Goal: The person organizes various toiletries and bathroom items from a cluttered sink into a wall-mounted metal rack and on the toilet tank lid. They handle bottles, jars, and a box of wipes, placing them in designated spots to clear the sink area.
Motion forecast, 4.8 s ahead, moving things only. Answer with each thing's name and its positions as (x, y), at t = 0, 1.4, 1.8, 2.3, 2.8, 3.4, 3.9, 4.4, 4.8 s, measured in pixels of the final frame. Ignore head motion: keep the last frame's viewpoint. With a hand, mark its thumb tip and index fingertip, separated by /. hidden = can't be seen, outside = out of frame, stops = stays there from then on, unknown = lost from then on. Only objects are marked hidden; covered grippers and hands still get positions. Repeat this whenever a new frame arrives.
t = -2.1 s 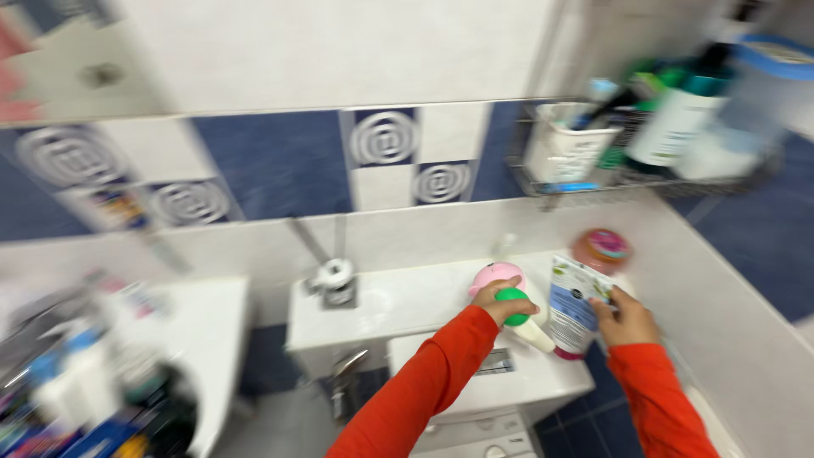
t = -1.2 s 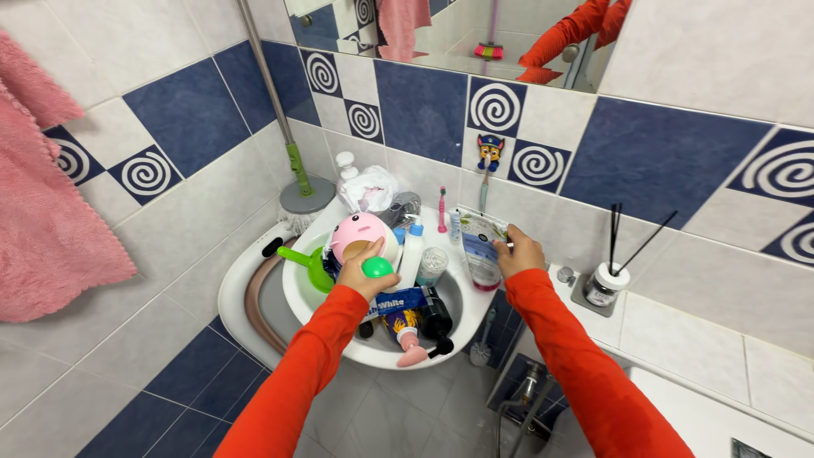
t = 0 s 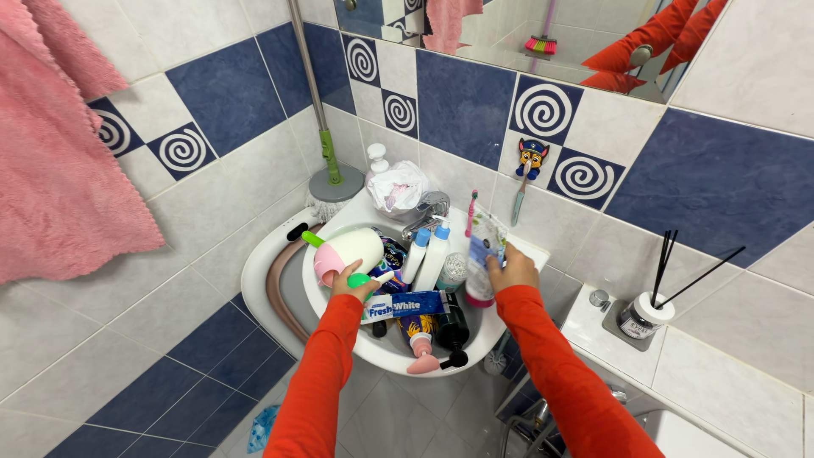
floral conditioner tube with pink cap: (483, 258) (447, 300) stops
pink and cream rinse cup: (348, 256) (328, 274) stops
container with round green cap: (359, 281) (394, 333) stops
pink scrub jar with orange lid: outside outside outside outside outside outside outside outside (531, 271)
small clear spray bottle: outside outside outside outside hidden hidden (739, 407) (566, 326) (398, 246)
left hand: (376, 286)/(359, 261) (397, 326)/(330, 301) (493, 316)/(467, 276) (783, 414)/outside outside outside (739, 414)/(772, 389) (564, 329)/(569, 291) (400, 249)/(388, 220)
right hand: (490, 258)/(500, 248) (508, 338)/(517, 300) (573, 345)/(589, 307) outside outside outside unknown

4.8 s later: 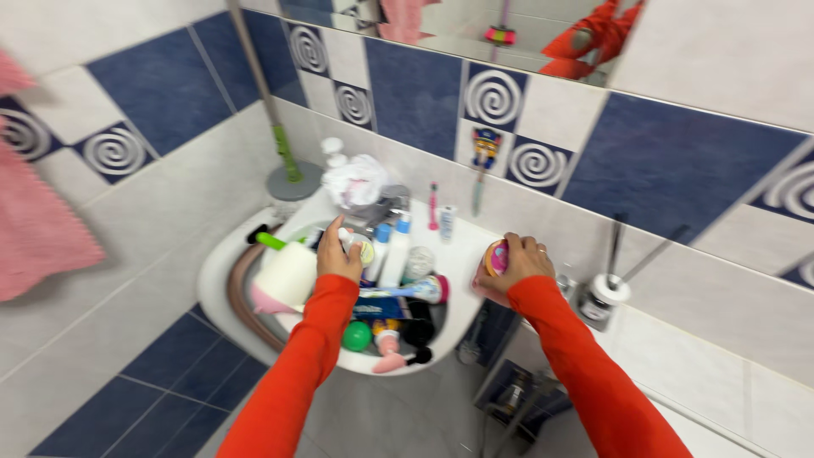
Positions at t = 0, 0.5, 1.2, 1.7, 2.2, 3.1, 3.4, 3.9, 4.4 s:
pink scrub jar with orange lid: (496, 263) (458, 251) (460, 267) stops
small clear spray bottle: (356, 246) (338, 240) hidden hidden hidden hidden hidden hidden hidden
chrome bidet sprayer: hidden hidden (572, 377) (566, 383) (611, 402) outside outside outside (620, 425)
left hand: (358, 248)/(343, 218) (345, 243)/(320, 226) (458, 273)/(469, 256) (557, 362)/(579, 351) (588, 366)/(609, 359) (675, 415)/(704, 411) (698, 430)/(727, 429) (654, 407)/(680, 404) (559, 350)/(574, 340)
right hand: (480, 286)/(510, 242) (440, 266)/(477, 224) (550, 362)/(545, 366) (539, 368)/(557, 375) (595, 396)/(594, 409) outside outside outside (595, 415)/(586, 422)

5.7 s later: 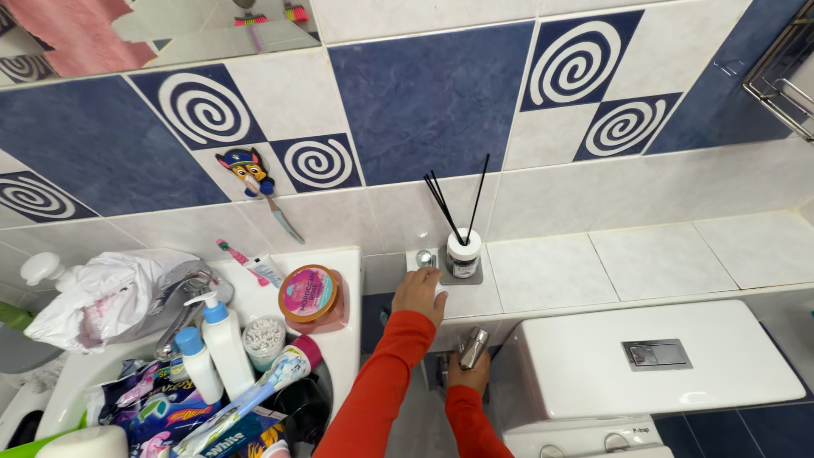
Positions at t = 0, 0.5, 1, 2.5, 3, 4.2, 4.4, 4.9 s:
reed diffuser with black sticks: (463, 254) (463, 254) (465, 258) (462, 265) (462, 262) (466, 273) stops
left hand: (441, 294)/(437, 272) (446, 291)/(435, 269) (446, 298)/(442, 279) (446, 303)/(441, 278) (444, 304)/(442, 278) (339, 399)/(351, 385) (352, 397)/(357, 385) (340, 316)/(286, 283)
right hand: (454, 354)/(469, 346) (474, 290)/(490, 252) (467, 290)/(477, 253) (458, 292)/(473, 262) (459, 290)/(473, 263) (453, 386)/(446, 374) (436, 407)/(428, 386) (442, 385)/(434, 350)

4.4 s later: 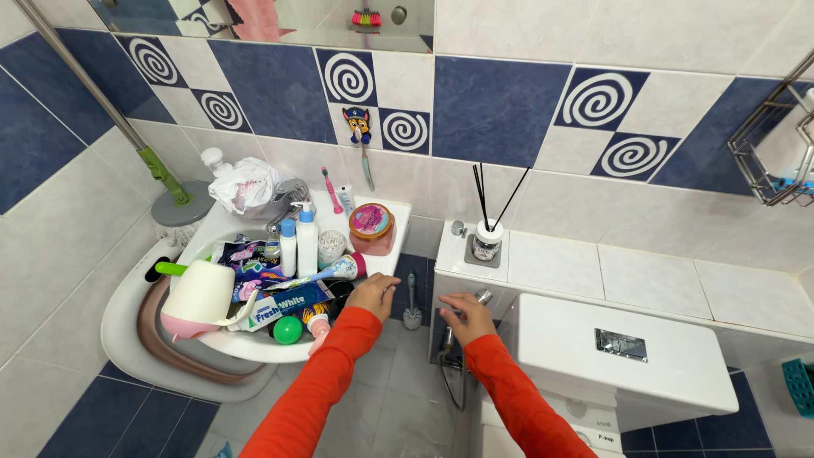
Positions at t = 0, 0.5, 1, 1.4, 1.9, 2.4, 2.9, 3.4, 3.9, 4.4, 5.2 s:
pink scrub jar with orange lid: (371, 226) (379, 224) (380, 224) (423, 249) (450, 262) (441, 261) (501, 285) (626, 303) (716, 297) (737, 303) (765, 294)
left hand: (390, 286)/(395, 280) (391, 243)/(361, 207) (398, 237)/(358, 203) (435, 269)/(404, 215) (454, 287)/(424, 232) (444, 275)/(412, 237) (495, 277)/(483, 269) (587, 275)/(582, 274) (660, 315)/(657, 299) (712, 334)/(706, 306) (747, 311)/(743, 300)
right hand: (444, 311)/(442, 297) (451, 301)/(453, 278) (475, 302)/(476, 285) (466, 264)/(471, 259) (470, 259)/(471, 249) (461, 276)/(484, 236) (481, 321)/(536, 262) (592, 315)/(673, 295) (683, 302)/(761, 297) (711, 316)/(755, 309) (746, 318)/(766, 306)

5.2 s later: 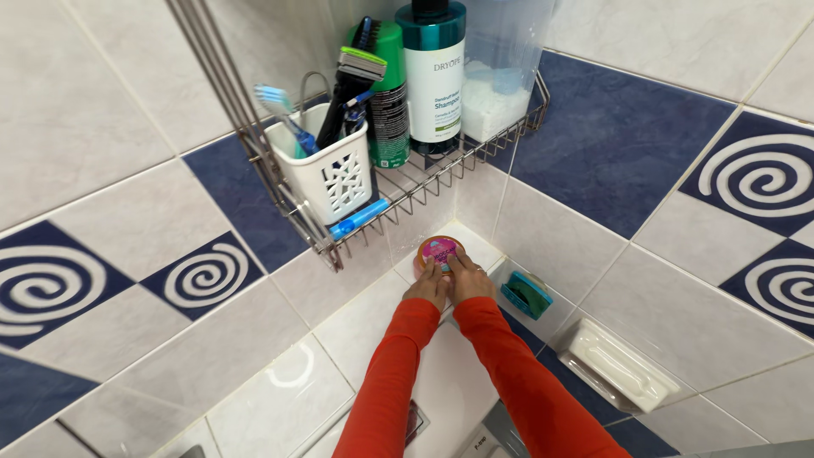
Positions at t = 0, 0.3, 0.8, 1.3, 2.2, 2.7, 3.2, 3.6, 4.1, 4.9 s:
pink scrub jar with orange lid: (440, 256) (443, 236) (454, 220) (452, 221) (470, 237) stops
left hand: (443, 278)/(437, 265) (445, 258)/(440, 245) (454, 241)/(452, 227) (455, 243)/(450, 229) (428, 289)/(436, 273) (362, 357)/(364, 353) outside outside outside outside
right hand: (449, 280)/(450, 258) (450, 260)/(453, 239) (459, 243)/(461, 223) (460, 241)/(463, 222) (476, 297)/(471, 283) (416, 350)/(410, 345) outside outside outside outside

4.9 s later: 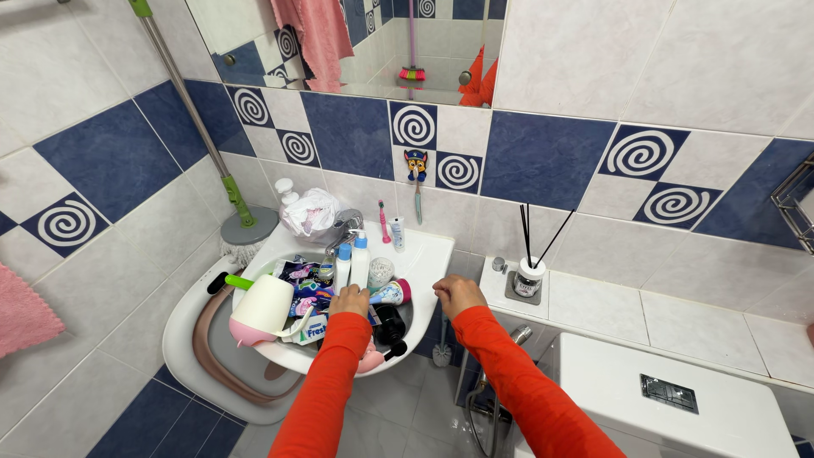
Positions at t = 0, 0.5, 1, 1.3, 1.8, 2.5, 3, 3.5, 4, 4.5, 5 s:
floral conditioner tube with pink cap: (385, 295) (379, 292) (426, 255) (527, 287) (708, 275) outside outside outside outside outside outside
left hand: (359, 311)/(364, 297) (350, 299)/(351, 300) (408, 231)/(409, 233) (503, 242)/(509, 241) (707, 219)/(775, 194) outside outside outside outside outside outside
right hand: (439, 291)/(436, 288) (445, 293)/(442, 290) (465, 273)/(468, 250) (521, 294)/(519, 262) (690, 294)/(705, 261) outside outside outside outside outside outside

